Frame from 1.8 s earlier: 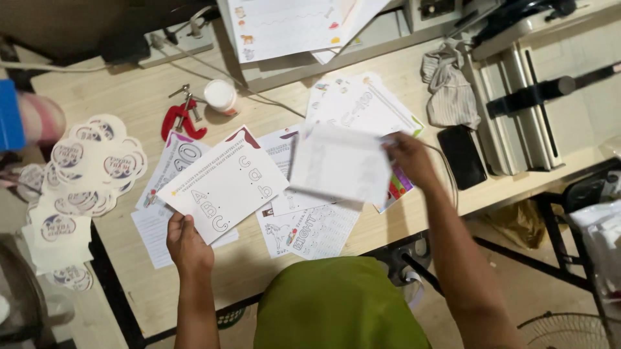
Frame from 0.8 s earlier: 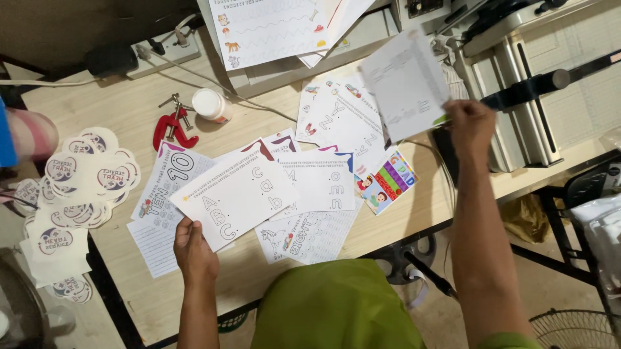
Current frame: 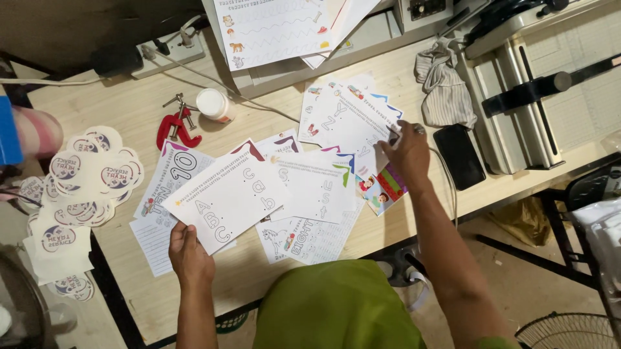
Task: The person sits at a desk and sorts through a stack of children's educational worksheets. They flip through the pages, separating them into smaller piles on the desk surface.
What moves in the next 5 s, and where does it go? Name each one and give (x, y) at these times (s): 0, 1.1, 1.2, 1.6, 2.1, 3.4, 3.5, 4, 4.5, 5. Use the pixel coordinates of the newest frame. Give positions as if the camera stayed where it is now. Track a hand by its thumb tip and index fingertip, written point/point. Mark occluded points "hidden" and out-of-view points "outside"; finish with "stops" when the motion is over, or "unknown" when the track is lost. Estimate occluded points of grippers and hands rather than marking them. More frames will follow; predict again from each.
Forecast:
ABC matching worksheet: (227, 196) (222, 197) (222, 196) (213, 199) (177, 211) (212, 220) (239, 228) (287, 244) (283, 250) (282, 248)
STU matching worksheet: (312, 186) (312, 186) (312, 186) (312, 186) (292, 191) (295, 160) stops
YZ matching worksheet: (357, 121) (371, 116) (364, 121) (358, 119) (358, 119) hidden hidden hidden hidden hidden
left hand: (190, 227)/(188, 217) (189, 228)/(189, 216) (189, 227)/(188, 216) (185, 230)/(184, 219) (158, 244)/(157, 233) (183, 243)/(182, 235) (209, 244)/(211, 238) (266, 252)/(264, 246) stops
right hand: (381, 145)/(400, 122) (420, 121)/(418, 122) (410, 122)/(409, 122) (348, 151)/(356, 125) (309, 183)/(308, 154) (312, 172)/(310, 163) (296, 193)/(296, 178) (329, 211)/(334, 209) (288, 177)/(278, 147) (289, 174)/(283, 142)

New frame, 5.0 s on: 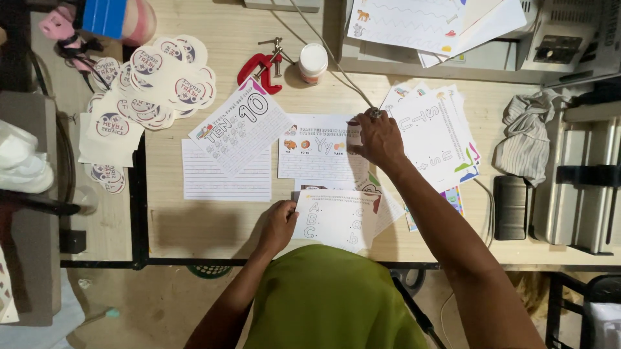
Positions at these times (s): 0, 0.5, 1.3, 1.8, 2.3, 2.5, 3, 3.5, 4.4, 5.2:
Yy tracing worksheet: (320, 147) (323, 147) (332, 146) (378, 125) (412, 194) (378, 180) (343, 176) (415, 152) (298, 202) (313, 211)
Ww tracing worksheet: hidden hidden hidden hidden hidden hidden (287, 160) (304, 160) hidden hidden
left hand: (297, 213)/(295, 209) (296, 210)/(294, 204) (296, 215)/(294, 208) (294, 212)/(289, 199) (337, 185)/(327, 159) (329, 179)/(334, 170) (295, 183)/(300, 179) (266, 172)/(276, 168) (260, 207)/(266, 202) (273, 208)/(279, 204)
right hand: (351, 153)/(360, 121) (359, 126)/(362, 126) (372, 124)/(376, 123) (430, 119)/(425, 108) (434, 174)/(424, 171) (437, 145)/(429, 141) (385, 167)/(385, 168) (464, 151)/(461, 151) (355, 149)/(362, 133) (363, 140)/(370, 137)

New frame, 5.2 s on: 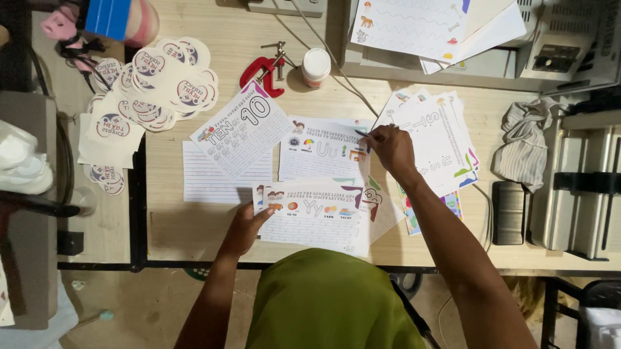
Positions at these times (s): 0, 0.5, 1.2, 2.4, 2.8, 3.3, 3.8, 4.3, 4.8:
Yy tracing worksheet: (312, 213) (318, 214) (319, 208) (315, 194) (291, 207) (288, 199) (310, 220) (315, 197) (314, 214)
Uu tracing worksheet: (325, 151) (336, 153) (346, 191) hidden hidden hidden hidden hidden hidden
Ss tracing worksheet: hidden hidden (330, 150) (328, 189) hidden hidden hidden hidden hidden
Qq tracing worksheet: hidden hidden hidden (323, 151) (323, 151) (323, 151) (329, 154) (323, 189) hidden
left hand: (272, 209)/(278, 205) (278, 209)/(283, 205) (274, 200)/(274, 184) (269, 194)/(266, 173) (251, 205)/(252, 196) (261, 204)/(260, 190) (273, 207)/(277, 201) (267, 202)/(274, 189) (273, 218)/(280, 206)
right hand: (363, 142)/(369, 139) (374, 140)/(373, 128) (388, 188)/(381, 184) (375, 192)/(369, 186) (358, 181)/(354, 176) (356, 149)/(362, 124) (374, 144)/(375, 139) (380, 194)/(371, 187) (356, 148)/(359, 122)

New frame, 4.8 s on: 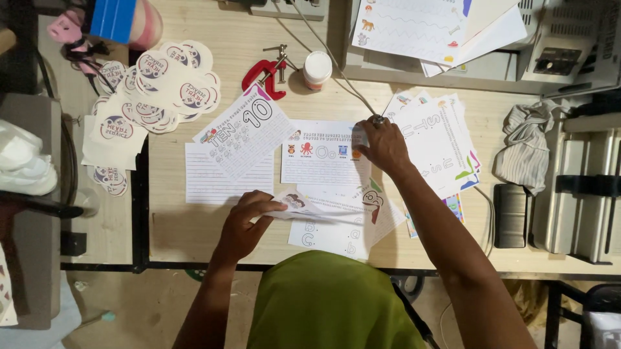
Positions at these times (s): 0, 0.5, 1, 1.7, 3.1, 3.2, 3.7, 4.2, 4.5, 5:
Oo tracing worksheet: (324, 152) (325, 153) (335, 189) hidden hidden hidden hidden hidden hidden hidden
Kk tracing worksheet: hidden hidden hidden hidden (323, 152) (323, 152) (325, 155) (329, 154) (331, 152) (321, 189)
left hand: (275, 218)/(282, 206) (278, 223)/(283, 215) (282, 214)/(286, 207) (278, 216)/(275, 191) (280, 214)/(279, 198) (279, 215)/(274, 189) (281, 219)/(284, 212) (279, 218)/(284, 212) (280, 218)/(284, 212) (282, 207)/(281, 204)
right hand: (357, 150)/(360, 125) (361, 140)/(366, 134) (389, 191)/(388, 184) (356, 148)/(361, 125) (356, 148)/(360, 123) (356, 147)/(362, 123) (363, 141)/(366, 135) (373, 144)/(374, 135) (373, 140)/(376, 138) (382, 194)/(377, 188)

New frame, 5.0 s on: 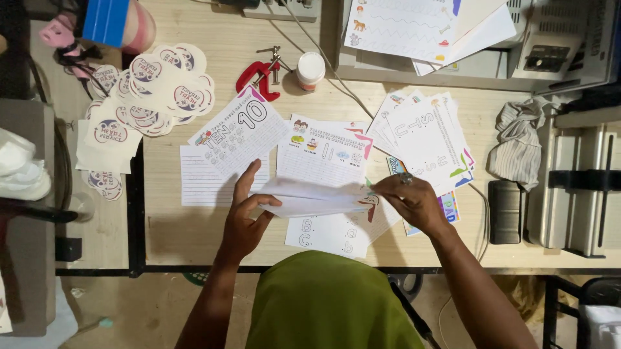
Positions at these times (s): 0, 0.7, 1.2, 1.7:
Ii tracing worksheet: (324, 152) (323, 155) (322, 179) hidden
right hand: (379, 196)/(374, 189) (352, 160)/(358, 135) (369, 186)/(366, 181) (352, 155)/(353, 137)

